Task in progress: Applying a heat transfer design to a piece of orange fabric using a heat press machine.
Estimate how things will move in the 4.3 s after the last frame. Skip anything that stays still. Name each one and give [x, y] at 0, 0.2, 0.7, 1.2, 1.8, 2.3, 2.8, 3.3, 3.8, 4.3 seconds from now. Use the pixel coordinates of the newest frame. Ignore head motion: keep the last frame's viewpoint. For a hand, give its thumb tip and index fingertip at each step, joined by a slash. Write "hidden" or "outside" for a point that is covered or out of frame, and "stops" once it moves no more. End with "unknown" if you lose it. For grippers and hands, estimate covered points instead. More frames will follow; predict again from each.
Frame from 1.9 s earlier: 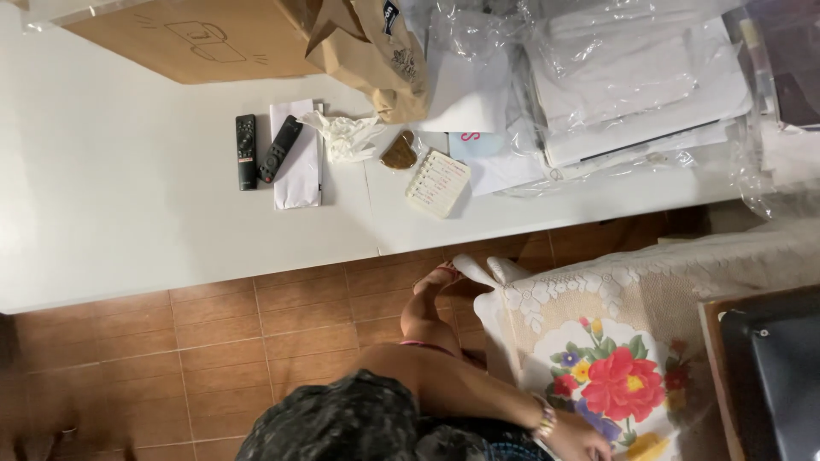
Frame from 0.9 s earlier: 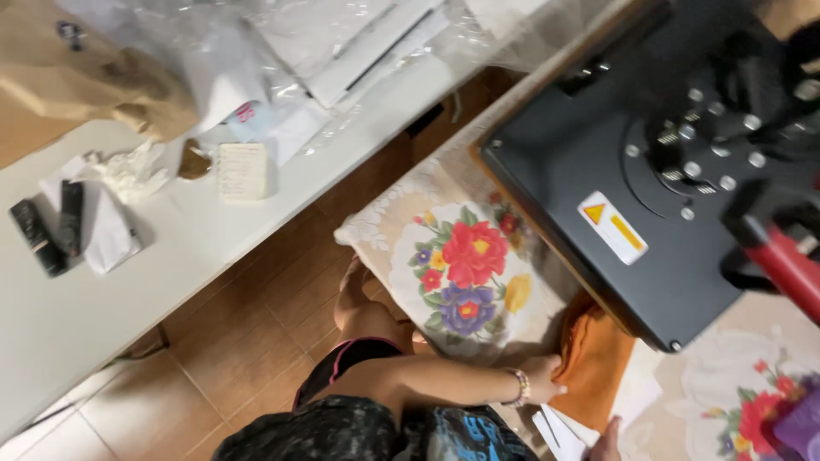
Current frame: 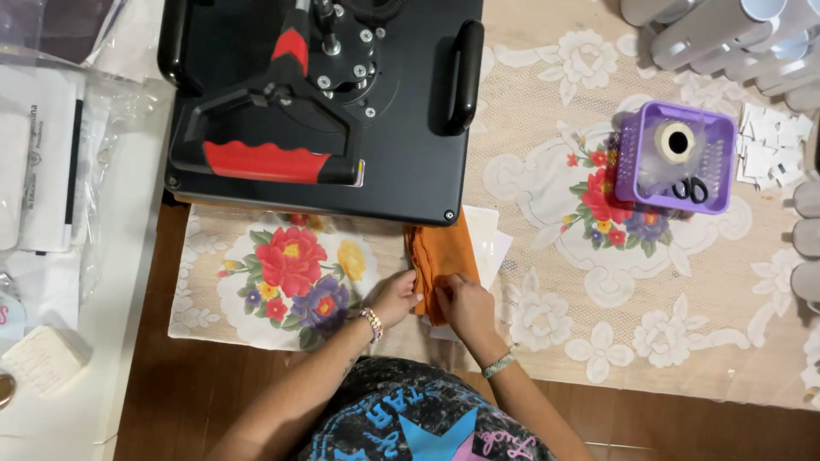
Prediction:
orange fabric: [443, 260] [442, 255] [469, 269] [464, 265] [454, 279] stops
black swing-away heat press with red lever: [327, 83] [327, 83] [327, 83] [327, 83] [327, 83] [328, 79] [313, 80] [278, 60] [126, 14] [234, 28]
left hand: [426, 297]/[421, 270] [421, 296]/[425, 277] [413, 298]/[402, 263] [363, 280]/[368, 258] [289, 163]/[268, 116] [334, 170]/[310, 125] [335, 175]/[318, 131] [324, 174]/[311, 116] [146, 163]/[124, 106] [205, 16]/outside
right hand: [432, 292]/[442, 288] [419, 295]/[443, 284] [531, 281]/[532, 284] [420, 327]/[422, 279] [436, 319]/[423, 298] [445, 284]/[446, 267] [421, 67]/[450, 20] [412, 78]/[446, 14] [274, 182]/[232, 69] [240, 123]/[221, 53]

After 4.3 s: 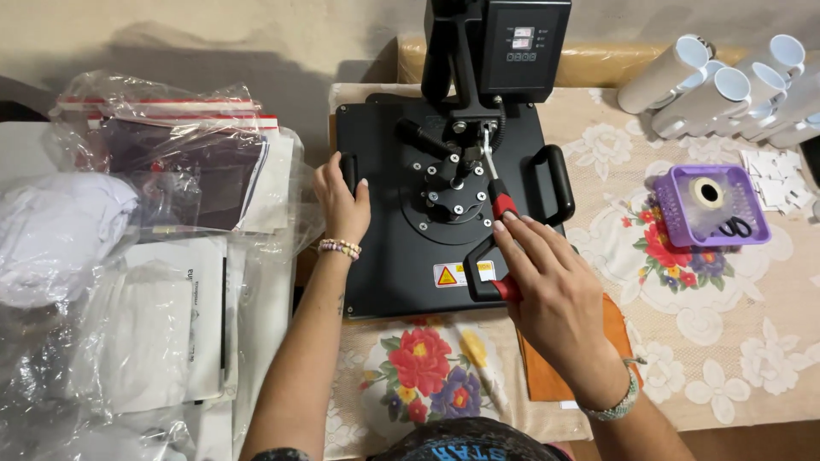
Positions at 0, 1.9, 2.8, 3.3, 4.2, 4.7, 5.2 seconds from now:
black swing-away heat press with red lever: [446, 199] [455, 203] [518, 170] [558, 130] [551, 113] stops
left hand: [361, 183]/[336, 154] [350, 185]/[324, 152] [458, 209]/[436, 183] [541, 182]/[535, 168] [580, 216]/[552, 178] [308, 329]/[329, 287] [328, 314]/[334, 299]
right hand: [502, 265]/[491, 224] [587, 87]/[625, 17] [561, 350]/[557, 321] [568, 346]/[559, 323] [564, 342]/[558, 320] [562, 286]/[560, 258] [567, 270]/[566, 268]

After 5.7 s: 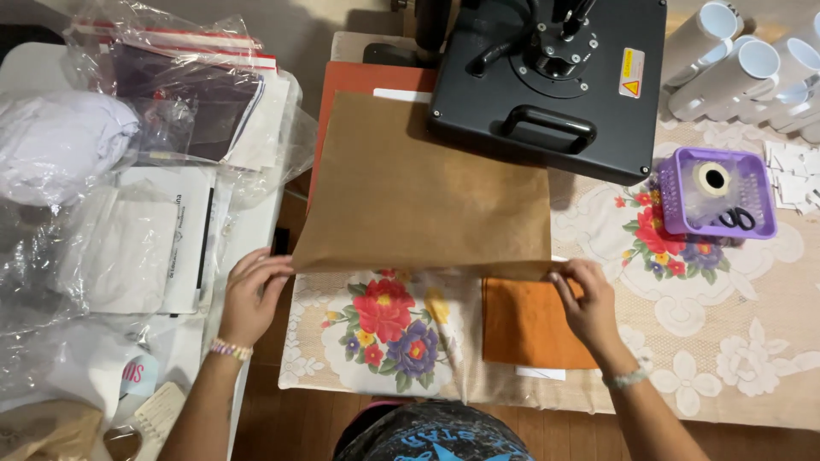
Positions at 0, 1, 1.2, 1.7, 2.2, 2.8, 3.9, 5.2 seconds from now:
brown Teflon sheet: [429, 192] [413, 338] [403, 315] stops
small pale pink transfer paper piece: hidden [429, 161] [429, 161] [429, 165] [414, 164] [404, 143] [381, 162] [423, 137]
left hand: [282, 276]/[292, 271] [326, 291]/[327, 280] [381, 223]/[378, 214] [412, 176]/[403, 180] [406, 192]/[404, 198] [393, 196]/[398, 178] [340, 216]/[356, 200] [367, 249]/[373, 239]
right hand: [553, 276]/[556, 277] [526, 311]/[534, 291] [467, 252]/[460, 231] [448, 196]/[460, 173] [431, 192]/[439, 179] [402, 179]/[404, 170] [379, 245]/[380, 218] [450, 227]/[461, 201]

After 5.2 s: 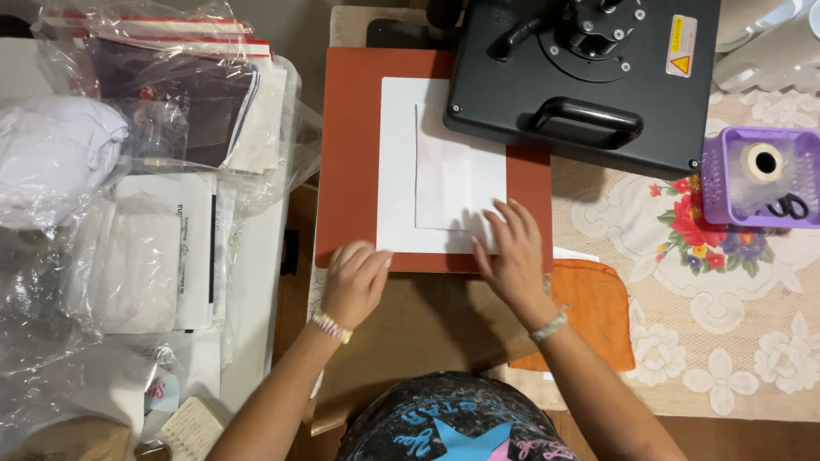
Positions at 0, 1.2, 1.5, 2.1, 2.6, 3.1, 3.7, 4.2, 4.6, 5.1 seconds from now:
brown Teflon sheet: [423, 327] [435, 346] [443, 324] [430, 239] [435, 234] [440, 202] [442, 199] [443, 188] [444, 176] [445, 184]
left hand: [385, 265]/[391, 255] [323, 362]/[330, 355] [304, 347]/[280, 370] [321, 217]/[321, 212] [322, 212]/[320, 213] [315, 140]/[312, 144] [296, 275]/[305, 284] [316, 282]/[317, 286] [317, 259]/[318, 263] [379, 232]/[375, 238]
right hand: [475, 241]/[486, 214] [554, 368]/[546, 367] [575, 336]/[566, 328] [530, 307]/[532, 280] [539, 290]/[542, 287] [607, 224]/[597, 223] [546, 303]/[553, 286] [562, 282]/[565, 276] [561, 249]/[570, 238] [556, 270]/[573, 261]

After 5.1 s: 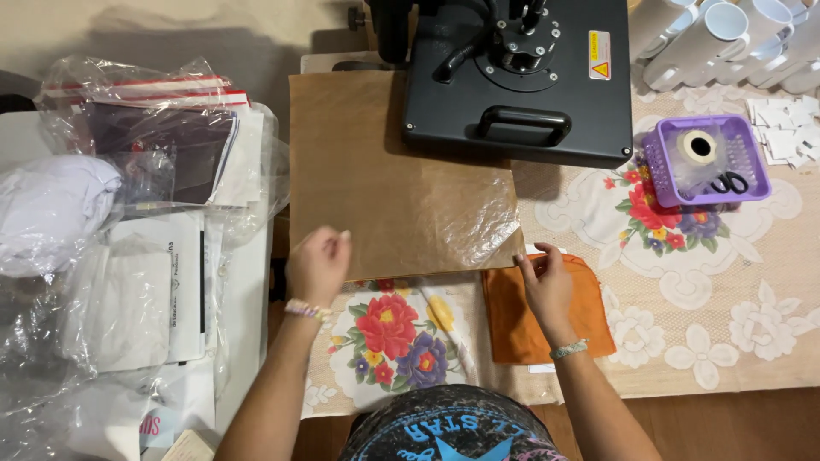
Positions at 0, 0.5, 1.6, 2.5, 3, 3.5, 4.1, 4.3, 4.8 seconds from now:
black swing-away heat press with red lever: [518, 61] [521, 63] [456, 153] [408, 165] [403, 165] [399, 164] stops
left hand: [348, 236]/[345, 243] [566, 144]/[555, 112] [380, 196]/[372, 194] [298, 147]/[291, 98] [291, 150]/[291, 106] [294, 154]/[293, 111] [298, 158]/[295, 116] [298, 160]/[296, 117] [308, 130]/[293, 96]
right hand: [520, 258]/[535, 248] [503, 302]/[509, 275] [530, 323]/[529, 307] unknown

